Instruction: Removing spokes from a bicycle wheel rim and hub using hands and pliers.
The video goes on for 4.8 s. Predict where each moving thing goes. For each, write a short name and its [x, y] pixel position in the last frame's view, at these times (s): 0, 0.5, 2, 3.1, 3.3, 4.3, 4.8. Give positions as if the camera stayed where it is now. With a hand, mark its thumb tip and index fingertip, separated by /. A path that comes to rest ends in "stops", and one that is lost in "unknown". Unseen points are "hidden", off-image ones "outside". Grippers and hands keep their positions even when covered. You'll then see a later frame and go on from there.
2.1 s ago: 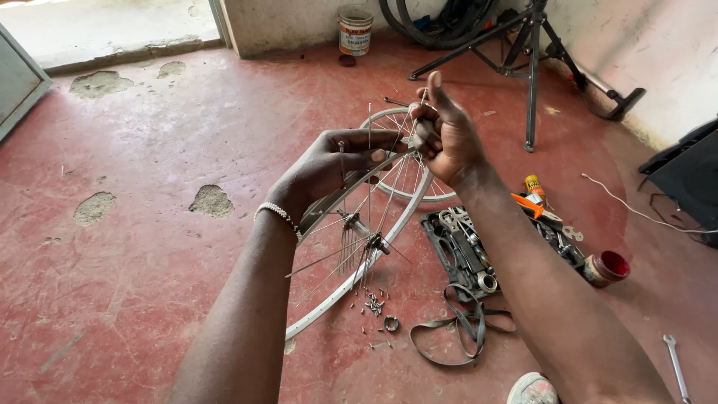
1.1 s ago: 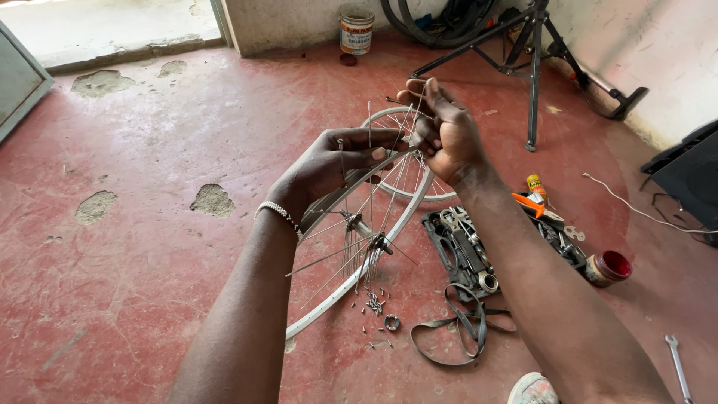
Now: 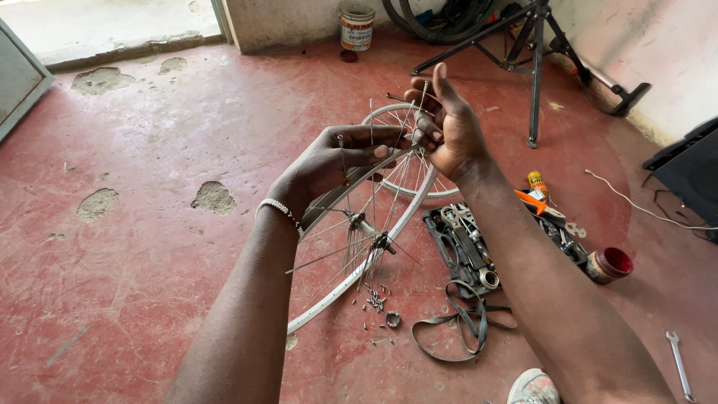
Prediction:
right hand: [450, 71]/[418, 83] [433, 77]/[422, 95] [449, 106]/[457, 124] [451, 93]/[441, 109] [452, 98]/[444, 105] [448, 94]/[445, 104] [447, 99]/[444, 110]

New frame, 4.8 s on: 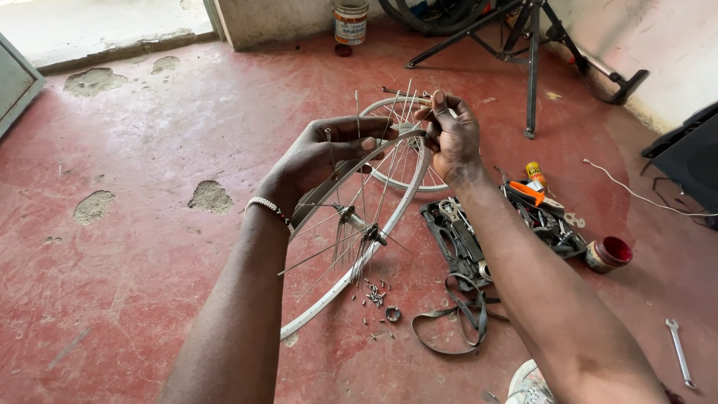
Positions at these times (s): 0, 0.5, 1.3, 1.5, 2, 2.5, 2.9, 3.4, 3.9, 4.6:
right hand: [441, 91]/[439, 101] [442, 91]/[433, 98] [441, 87]/[443, 98] [446, 88]/[436, 93] [463, 81]/[438, 88] [450, 85]/[443, 96] [446, 87]/[443, 95] [448, 86]/[441, 91] [456, 83]/[439, 85] [454, 88]/[444, 90]

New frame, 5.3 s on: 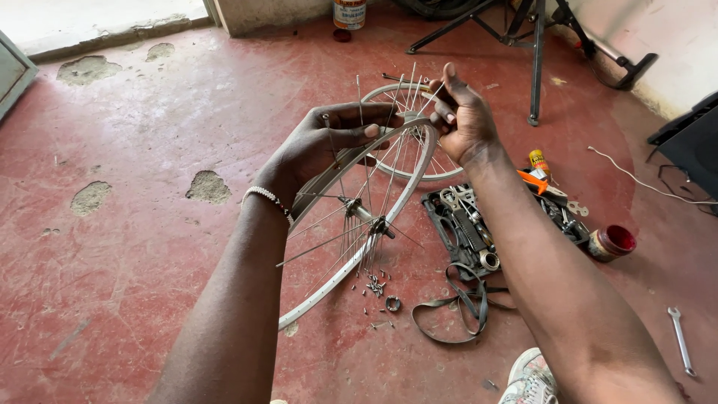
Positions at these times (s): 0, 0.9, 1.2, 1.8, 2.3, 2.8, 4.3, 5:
silver bicycle wheel rim: [348, 226] [352, 224] [352, 225] [342, 224] [343, 223] [344, 222] [330, 221] [332, 226]
wheel hub with loose spokes: [367, 217] [373, 220] [372, 220] [362, 216] [357, 221] [359, 225] [350, 270] [350, 270]
left hand: [374, 132]/[391, 109] [382, 137]/[399, 115] [376, 140]/[380, 112] [364, 139]/[381, 112] [367, 134]/[379, 103] [369, 132]/[380, 103] [356, 111]/[372, 91] [352, 115]/[369, 89]
right hand: [460, 69]/[442, 86] [417, 16]/[404, 13] [314, 128]/[333, 126] [404, 222]/[422, 238] [380, 277]/[379, 281] [384, 271]/[382, 276] [399, 314]/[388, 301] [384, 297]/[388, 295]

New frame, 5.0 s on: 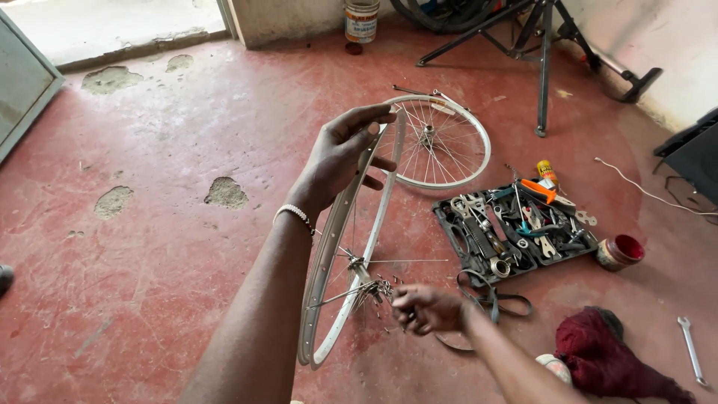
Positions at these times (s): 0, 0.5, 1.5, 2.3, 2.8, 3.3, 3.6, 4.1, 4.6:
silver bicycle wheel rim: [352, 236] [357, 254] [398, 256] [396, 309] [386, 298] [383, 306] [378, 304] [369, 291] [362, 285]
wheel hub with loose spokes: [365, 277] [362, 280] hidden hidden [391, 293] [392, 275] [383, 280] [368, 288] [370, 292]
round metal spoke wrench: [406, 314] hidden hidden [541, 76] [582, 80] [509, 106] [508, 104] [506, 119] [501, 140]
left hand: [373, 132]/[389, 108] [390, 132]/[402, 115] [386, 162]/[402, 191] [477, 157]/[496, 151] [476, 133]/[512, 130] [462, 138]/[464, 126] [457, 135]/[460, 128] [467, 144]/[472, 136] [478, 158]/[479, 155]
right hand: [397, 305]/[401, 304] [357, 256]/[354, 250] [417, 178]/[420, 201] [488, 49]/[480, 97] [599, 70]/[556, 48] [515, 127]/[480, 89] [515, 74]/[488, 108] [517, 92]/[490, 116] [502, 109]/[479, 139]

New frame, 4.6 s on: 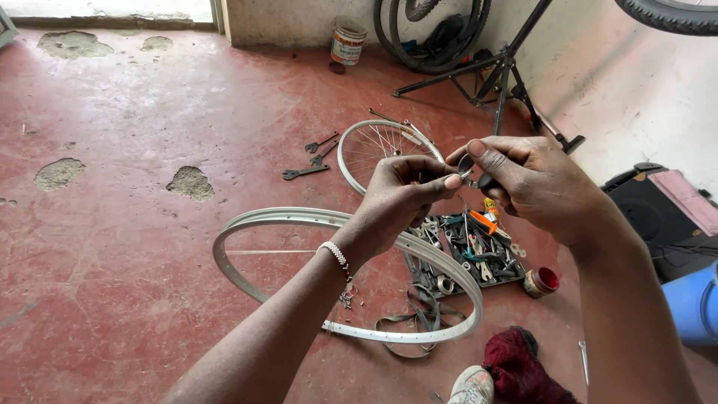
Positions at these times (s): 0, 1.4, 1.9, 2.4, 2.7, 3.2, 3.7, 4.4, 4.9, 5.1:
silver bicycle wheel rim: [348, 275] [351, 277] [359, 278] [362, 279] [365, 281] [365, 281] [360, 278] [362, 279] [356, 276] [355, 277]
left hand: [454, 182]/[453, 180] [448, 179]/[447, 181] [443, 182]/[431, 175] [459, 199]/[446, 183] [448, 191]/[446, 178] [444, 190]/[443, 179] [445, 186]/[444, 178] [456, 181]/[454, 174] [460, 188]/[464, 185] [459, 184]/[464, 182]
right hand: [475, 148]/[454, 168] [472, 160]/[459, 163] [466, 158]/[461, 163] [470, 159]/[463, 180] [473, 155]/[461, 171] [470, 161]/[455, 160] [469, 156]/[459, 162] [475, 136]/[468, 154] [460, 144]/[487, 171] [485, 168]/[473, 135]

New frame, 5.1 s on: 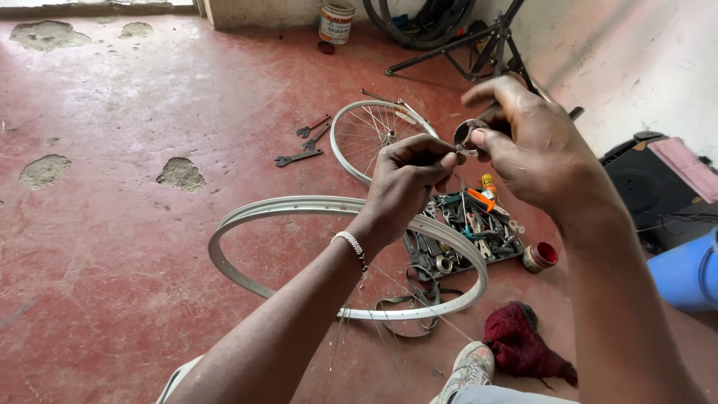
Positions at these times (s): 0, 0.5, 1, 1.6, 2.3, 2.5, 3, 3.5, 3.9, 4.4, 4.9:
right hand: [479, 140]/[467, 106] [453, 126]/[498, 154] [493, 92]/[501, 98] [469, 102]/[503, 161] [467, 143]/[456, 131] [502, 149]/[467, 147] [490, 147]/[468, 149] [480, 130]/[463, 118] [455, 111]/[471, 154] [505, 127]/[484, 123] [503, 126]/[477, 116]

